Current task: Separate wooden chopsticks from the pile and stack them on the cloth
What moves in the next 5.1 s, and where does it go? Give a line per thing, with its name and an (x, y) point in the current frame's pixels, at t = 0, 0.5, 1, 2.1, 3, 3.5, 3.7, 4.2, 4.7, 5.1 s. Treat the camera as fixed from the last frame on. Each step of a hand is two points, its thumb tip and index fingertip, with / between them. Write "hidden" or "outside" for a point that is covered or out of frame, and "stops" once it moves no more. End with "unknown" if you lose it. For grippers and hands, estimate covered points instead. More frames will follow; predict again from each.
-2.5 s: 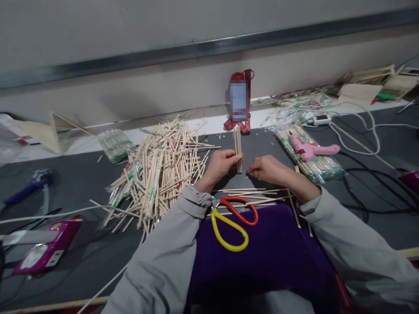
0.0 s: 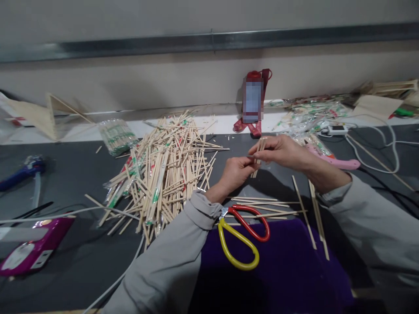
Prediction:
small bundle of wooden chopsticks: (259, 157) (258, 159) (261, 159) (265, 160) (263, 160) (262, 156) (256, 149) (215, 121) (192, 106) (200, 108)
left hand: (258, 166)/(259, 169) (259, 168)/(262, 171) (260, 169)/(263, 171) (263, 168)/(262, 175) (264, 168)/(263, 174) (264, 164)/(265, 167) (261, 156)/(263, 160) (224, 127)/(225, 132) (204, 114)/(206, 119) (211, 116)/(213, 122)
right hand: (256, 157)/(252, 157) (255, 156)/(255, 162) (256, 157)/(257, 162) (274, 145)/(272, 152) (281, 143)/(276, 147) (277, 148)/(273, 152) (263, 160)/(261, 165) (245, 179)/(248, 183) (230, 181)/(229, 182) (216, 180)/(211, 181)

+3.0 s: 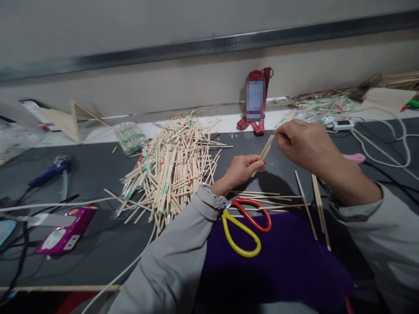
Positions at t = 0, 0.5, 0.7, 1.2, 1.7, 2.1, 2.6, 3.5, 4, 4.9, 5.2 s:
small bundle of wooden chopsticks: (264, 154) (263, 151) (257, 145) (216, 119) (195, 106) (203, 107) (208, 110) (225, 147) (240, 145) (257, 152) (258, 156)
single wooden chopstick: hidden hidden hidden hidden hidden hidden hidden (228, 178) (252, 149) (261, 153) (263, 157)
left hand: (265, 162)/(264, 168) (264, 158)/(266, 162) (261, 151)/(264, 155) (225, 124)/(226, 129) (206, 113)/(208, 117) (213, 114)/(215, 119) (217, 117)/(220, 121) (231, 148)/(231, 153) (246, 146)/(247, 148) (261, 159)/(262, 162) (262, 163)/(264, 166)
right hand: (280, 137)/(276, 142) (277, 143)/(273, 147) (264, 155)/(263, 160) (248, 174)/(250, 178) (233, 176)/(232, 177) (219, 175)/(215, 177) (234, 174)/(232, 175) (249, 178)/(248, 180) (263, 168)/(262, 173) (264, 158)/(259, 154) (263, 157)/(261, 165)

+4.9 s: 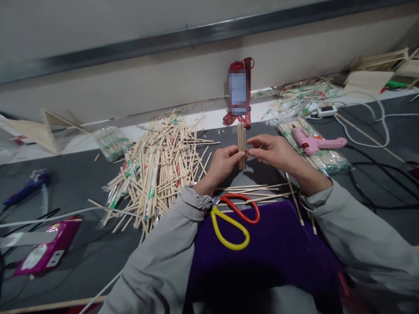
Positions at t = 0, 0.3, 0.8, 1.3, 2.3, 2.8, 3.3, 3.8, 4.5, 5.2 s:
small bundle of wooden chopsticks: (241, 147) (243, 150) (241, 151) (195, 118) (193, 115) (224, 144) (230, 148) (222, 142) (226, 142) (229, 143)
single wooden chopstick: (245, 147) (247, 150) (245, 150) (250, 177) hidden hidden hidden hidden hidden hidden
single wooden chopstick: hidden hidden hidden hidden (210, 163) (244, 152) (233, 149) (228, 144) (232, 142) (233, 143)
left hand: (245, 153)/(248, 156) (246, 157)/(250, 159) (247, 158)/(251, 159) (206, 126)/(207, 124) (203, 123)/(205, 122) (232, 148)/(233, 148) (238, 149)/(239, 148) (232, 142)/(231, 146) (236, 145)/(236, 145) (238, 147)/(237, 146)
right hand: (249, 151)/(244, 148) (246, 151)/(245, 159) (244, 152)/(248, 163) (251, 177)/(253, 180) (220, 166)/(221, 168) (250, 167)/(251, 169) (240, 161)/(244, 167) (241, 164)/(244, 168) (248, 165)/(241, 164) (249, 171)/(243, 172)

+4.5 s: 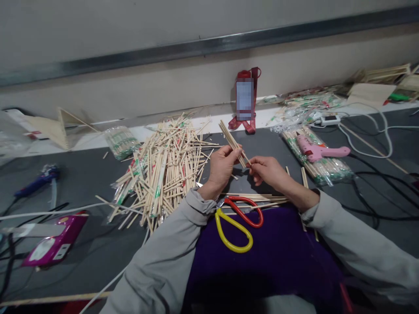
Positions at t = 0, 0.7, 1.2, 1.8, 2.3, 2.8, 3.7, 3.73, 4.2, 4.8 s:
small bundle of wooden chopsticks: (233, 146) (235, 147) (235, 148) (237, 146) (240, 150) (244, 152) (192, 124) (188, 121) (174, 116) (179, 117)
single wooden chopstick: (238, 147) (239, 147) (239, 149) (242, 149) (244, 151) (247, 152) (260, 194) (259, 195) hidden hidden
single wooden chopstick: (232, 175) (232, 175) (232, 175) (232, 175) (232, 175) (232, 175) (232, 175) (232, 175) (214, 164) (231, 186)
left hand: (242, 149)/(242, 149) (244, 151)/(243, 150) (243, 151)/(242, 150) (245, 151)/(244, 151) (247, 154)/(247, 155) (249, 158)/(250, 163) (204, 129)/(205, 128) (202, 127)/(202, 126) (188, 121)/(190, 120) (192, 121)/(195, 121)
right hand: (252, 169)/(246, 168) (253, 175)/(248, 175) (251, 172)/(248, 176) (252, 174)/(251, 179) (280, 123)/(277, 124) (247, 148)/(245, 151) (256, 192)/(258, 192) (255, 194)/(258, 194) (229, 172)/(226, 169) (263, 185)/(258, 188)

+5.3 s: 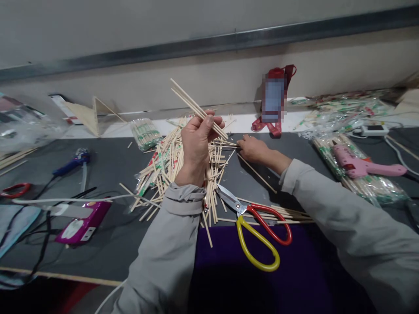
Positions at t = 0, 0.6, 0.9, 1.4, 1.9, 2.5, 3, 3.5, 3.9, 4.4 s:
small bundle of wooden chopsticks: (200, 112) (201, 112) (197, 112) (198, 114) (202, 116) (201, 117) (207, 122) (223, 128) (260, 148) (269, 154)
left hand: (213, 115)/(213, 114) (214, 115)/(214, 115) (210, 115)/(210, 115) (211, 118)/(211, 118) (214, 118)/(214, 119) (213, 119)/(213, 120) (217, 121)/(217, 122) (234, 131)/(232, 131) (272, 152)/(268, 153) (281, 159)/(277, 159)
right hand: (242, 150)/(240, 147) (233, 168)/(231, 170) (235, 147)/(234, 150) (217, 135)/(222, 136) (244, 143)/(246, 145) (237, 129)/(238, 134) unknown

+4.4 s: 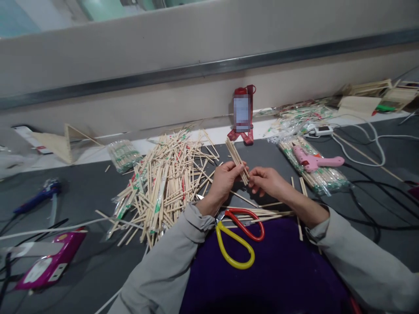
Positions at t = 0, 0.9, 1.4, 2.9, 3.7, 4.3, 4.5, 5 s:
small bundle of wooden chopsticks: (237, 162) (238, 161) (239, 161) (247, 161) (244, 165) (248, 169) (249, 174) (260, 167)
single wooden chopstick: (242, 163) (242, 162) (243, 161) (253, 162) (248, 166) (266, 191) (273, 200) (274, 201)
left hand: (246, 165)/(246, 165) (247, 166)/(247, 166) (249, 166)/(248, 166) (256, 172)/(258, 172) (251, 172)/(252, 173) (254, 177)/(254, 179) (257, 178)/(255, 181) (266, 174)/(265, 175)
right hand: (248, 180)/(249, 182) (248, 183)/(249, 183) (253, 185)/(251, 185) (257, 183)/(256, 181) (271, 143)/(265, 141) (276, 174)/(278, 177) (289, 190)/(287, 193) (271, 148)/(261, 140)

